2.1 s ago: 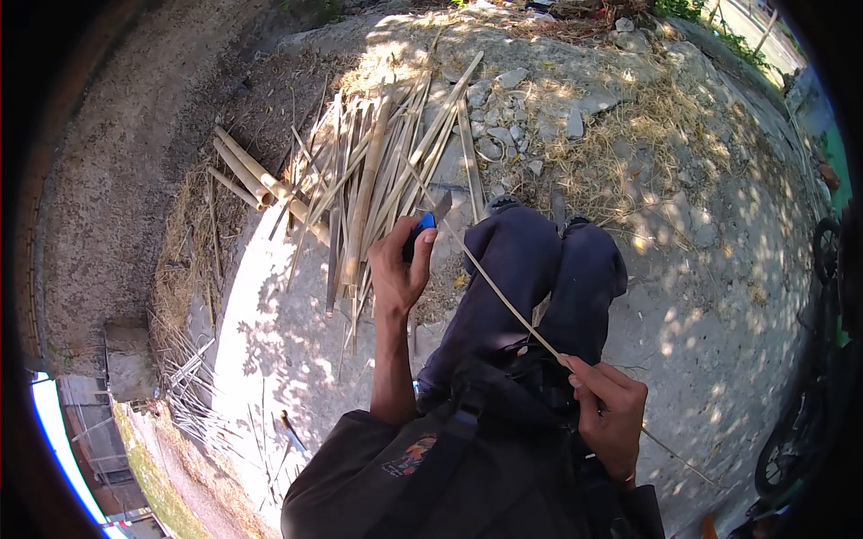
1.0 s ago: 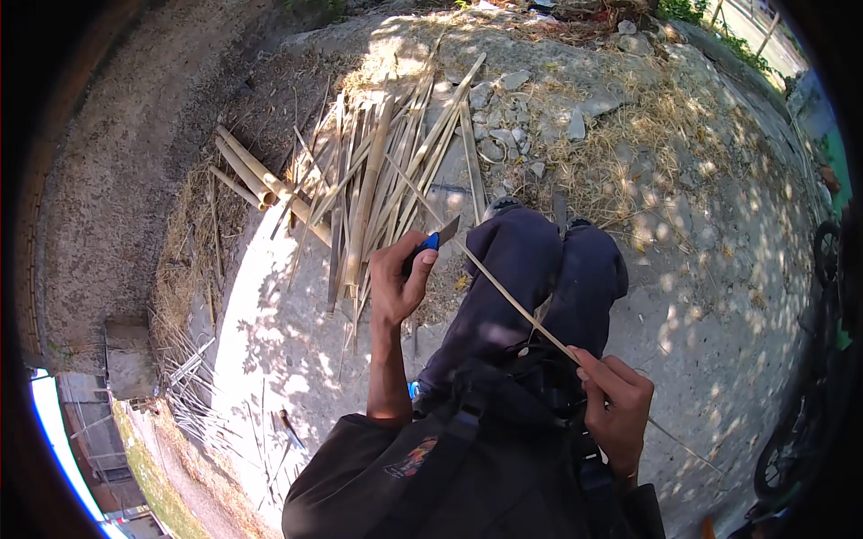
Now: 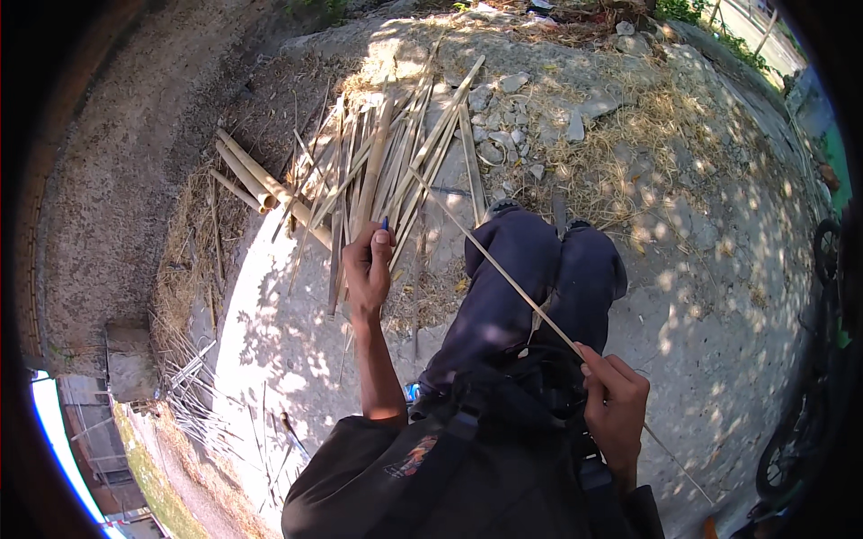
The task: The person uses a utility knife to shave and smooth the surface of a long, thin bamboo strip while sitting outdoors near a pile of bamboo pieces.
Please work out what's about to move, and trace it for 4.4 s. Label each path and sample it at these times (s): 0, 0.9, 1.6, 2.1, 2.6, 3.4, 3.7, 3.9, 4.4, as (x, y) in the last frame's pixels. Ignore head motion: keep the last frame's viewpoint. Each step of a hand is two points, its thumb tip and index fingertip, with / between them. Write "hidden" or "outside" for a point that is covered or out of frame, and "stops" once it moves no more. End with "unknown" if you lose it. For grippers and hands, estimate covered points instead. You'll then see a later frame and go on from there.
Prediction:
blue utility knife: (384, 224) (427, 235) (406, 218) (418, 225) (343, 198) (495, 310) (503, 317) (505, 320) (503, 324)
long thin bamboo strip: (534, 307) (531, 319) (533, 323) (535, 322) (531, 332) (528, 298) (534, 302) (534, 301) (544, 303)
left hand: (381, 229)/(389, 248) (428, 241)/(422, 248) (412, 225)/(405, 237) (412, 226)/(406, 244) (341, 203)/(348, 226) (496, 316)/(488, 322) (504, 325)/(498, 323) (507, 327)/(500, 328) (505, 337)/(500, 328)
right hand: (590, 372)/(582, 345) (593, 377)/(584, 351) (595, 378)/(585, 353) (592, 377)/(585, 352) (595, 382)/(585, 358) (587, 355)/(583, 328) (587, 357)/(586, 329) (590, 359)/(586, 330) (594, 357)/(593, 330)

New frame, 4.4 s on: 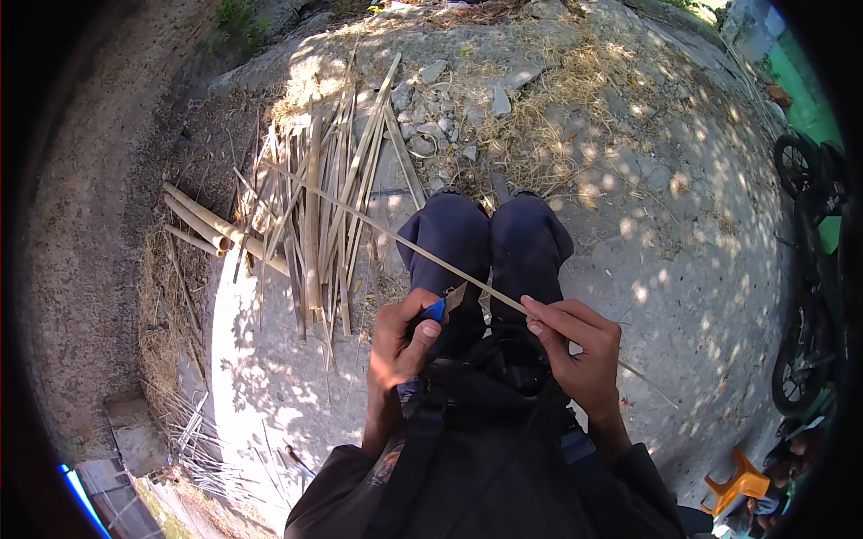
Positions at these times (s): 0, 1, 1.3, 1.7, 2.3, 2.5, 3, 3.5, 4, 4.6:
blue utility knife: (436, 310) (478, 300) (478, 293) (450, 291) (485, 215) (493, 176) (524, 234) (410, 218) (474, 228) (484, 290)
long thin bamboo strip: (472, 280) (512, 274) (524, 266) (523, 268) (551, 59) outside (488, 42) (351, 119) (380, 138) (464, 160)
left hand: (435, 323)/(439, 315) (469, 305)/(464, 293) (473, 307)/(467, 298) (444, 306)/(433, 294) (477, 216)/(502, 224) (479, 177)/(515, 189) (525, 250)/(544, 247) (390, 219)/(439, 214) (469, 237)/(491, 230) (494, 305)/(487, 298)
right hand: (541, 323)/(529, 296) (539, 279)/(521, 265) (542, 269)/(532, 257) (590, 273)/(591, 250) (586, 274)/(584, 238) (575, 273)/(557, 242) (552, 278)/(532, 279) (550, 292)/(550, 294) (533, 295)/(519, 298) (533, 297)/(513, 314)

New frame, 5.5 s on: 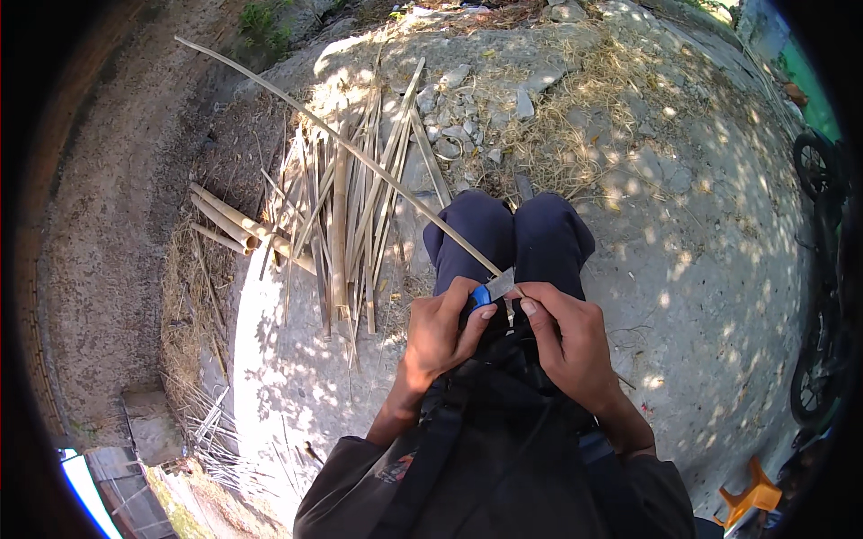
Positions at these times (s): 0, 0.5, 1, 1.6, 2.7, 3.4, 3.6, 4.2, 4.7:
blue utility knife: (481, 295) (479, 297) (479, 296) (387, 241) (254, 208) (219, 226) (210, 276) (379, 258) (451, 277)
long thin bamboo strip: (406, 193) (413, 196) (422, 199) (426, 241) (430, 269) (410, 295) (620, 245) (606, 201) (433, 213)
left hand: (494, 305)/(482, 293) (494, 305)/(478, 294) (483, 296)/(467, 287) (390, 244)/(381, 245) (251, 213)/(265, 225) (216, 224)/(231, 230) (215, 259)/(233, 265) (384, 254)/(395, 261) (451, 285)/(448, 276)
right hand: (530, 301)/(518, 291) (531, 307)/(520, 302) (534, 312)/(524, 308) (536, 331)/(528, 332) (579, 330)/(572, 340) (651, 370)/(645, 377) (713, 343)/(705, 352) (662, 294)/(649, 302) (559, 294)/(550, 285)

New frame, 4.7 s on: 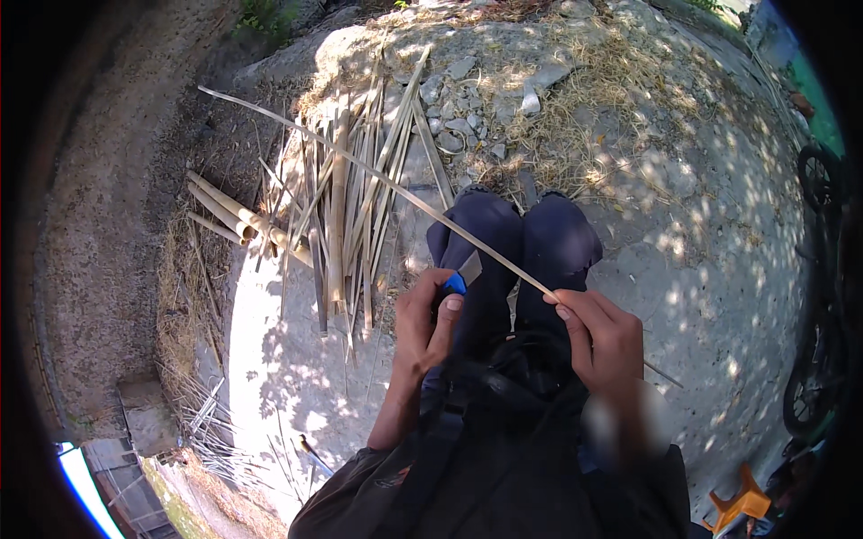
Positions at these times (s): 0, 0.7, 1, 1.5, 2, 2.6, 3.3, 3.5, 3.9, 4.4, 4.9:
blue utility knife: (456, 283) (496, 307) (500, 313) (501, 315) (498, 312) (480, 293) (398, 221) (394, 208) (383, 203) (367, 218) (371, 223)
long thin bamboo strip: (440, 217) (436, 236) (437, 235) (440, 232) (444, 225) (452, 224) (446, 240) (449, 236) (464, 252) (450, 258) (433, 247)
left hand: (456, 292)/(453, 282) (509, 317)/(492, 294) (514, 323)/(496, 301) (514, 325)/(496, 303) (513, 320)/(491, 300) (495, 301)/(473, 284) (406, 227)/(397, 225) (400, 215)/(391, 219) (387, 210)/(383, 219) (371, 223)/(373, 243) (377, 226)/(369, 235)
right hand: (568, 307)/(560, 298) (559, 326)/(553, 305) (553, 330)/(548, 313) (550, 330)/(546, 313) (546, 335)/(544, 317) (553, 339)/(546, 322) (560, 351)/(552, 343) (563, 350)/(555, 341) (567, 348)/(559, 339) (559, 344)/(548, 339) (561, 348)/(551, 348)

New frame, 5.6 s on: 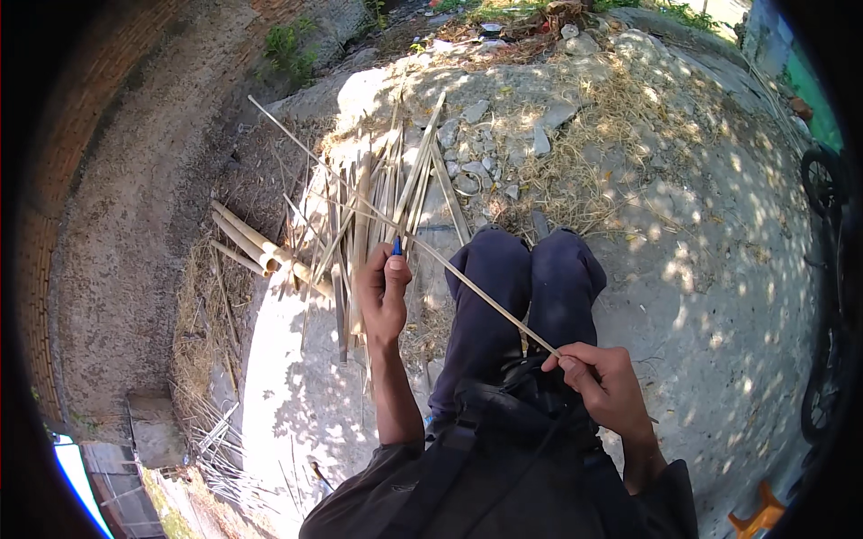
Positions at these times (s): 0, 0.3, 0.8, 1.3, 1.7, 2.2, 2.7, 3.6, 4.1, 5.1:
blue utility knife: (396, 248) (378, 241) (332, 261) (390, 280) (399, 256) (267, 275) (401, 275) (401, 269) (487, 297) (512, 321)
long thin bamboo strip: (456, 272) (456, 272) (475, 256) (462, 262) (453, 279) (543, 284) (462, 273) (469, 287) (496, 240) (481, 253)
left hand: (394, 253)/(400, 275) (379, 246)/(377, 261) (327, 265)/(349, 282) (387, 285)/(389, 294) (405, 262)/(398, 270) (268, 266)/(290, 281) (393, 279)/(399, 292) (435, 264)/(446, 269) (494, 304)/(496, 299) (527, 332)/(513, 317)
right hand: (563, 366)/(553, 370) (568, 356)/(557, 350) (578, 349)/(568, 343) (567, 348)/(558, 339) (556, 365)/(550, 351) (602, 366)/(595, 357) (569, 349)/(559, 341) (572, 365)/(572, 339) (567, 327)/(555, 340) (565, 340)/(551, 355)

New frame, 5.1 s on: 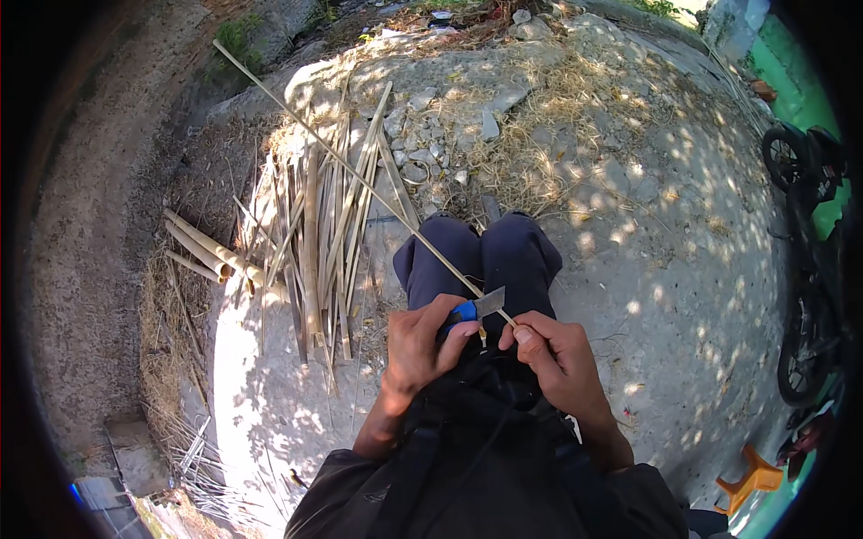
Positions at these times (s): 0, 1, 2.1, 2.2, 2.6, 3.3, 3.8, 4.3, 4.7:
blue utility knife: (464, 311) (454, 306) (284, 239) (275, 235) (209, 292) (357, 263) (286, 278) (305, 299) (447, 309)
long thin bamboo strip: (425, 243) (442, 251) (450, 319) (459, 326) (538, 304) (502, 253) (537, 268) (503, 252) (451, 262)
left hand: (480, 321)/(465, 307) (472, 314)/(447, 301) (285, 243)/(293, 258) (274, 241)/(282, 254) (214, 279)/(234, 287) (382, 254)/(381, 261) (316, 264)/(308, 281) (315, 290)/(314, 309) (451, 313)/(440, 307)
right hand: (521, 328)/(508, 344) (517, 331)/(508, 337) (545, 368)/(537, 372) (552, 374)/(545, 376) (625, 368)/(619, 374) (563, 306)/(554, 302) (569, 300)/(562, 296) (565, 305)/(553, 305) (527, 317)/(517, 318)

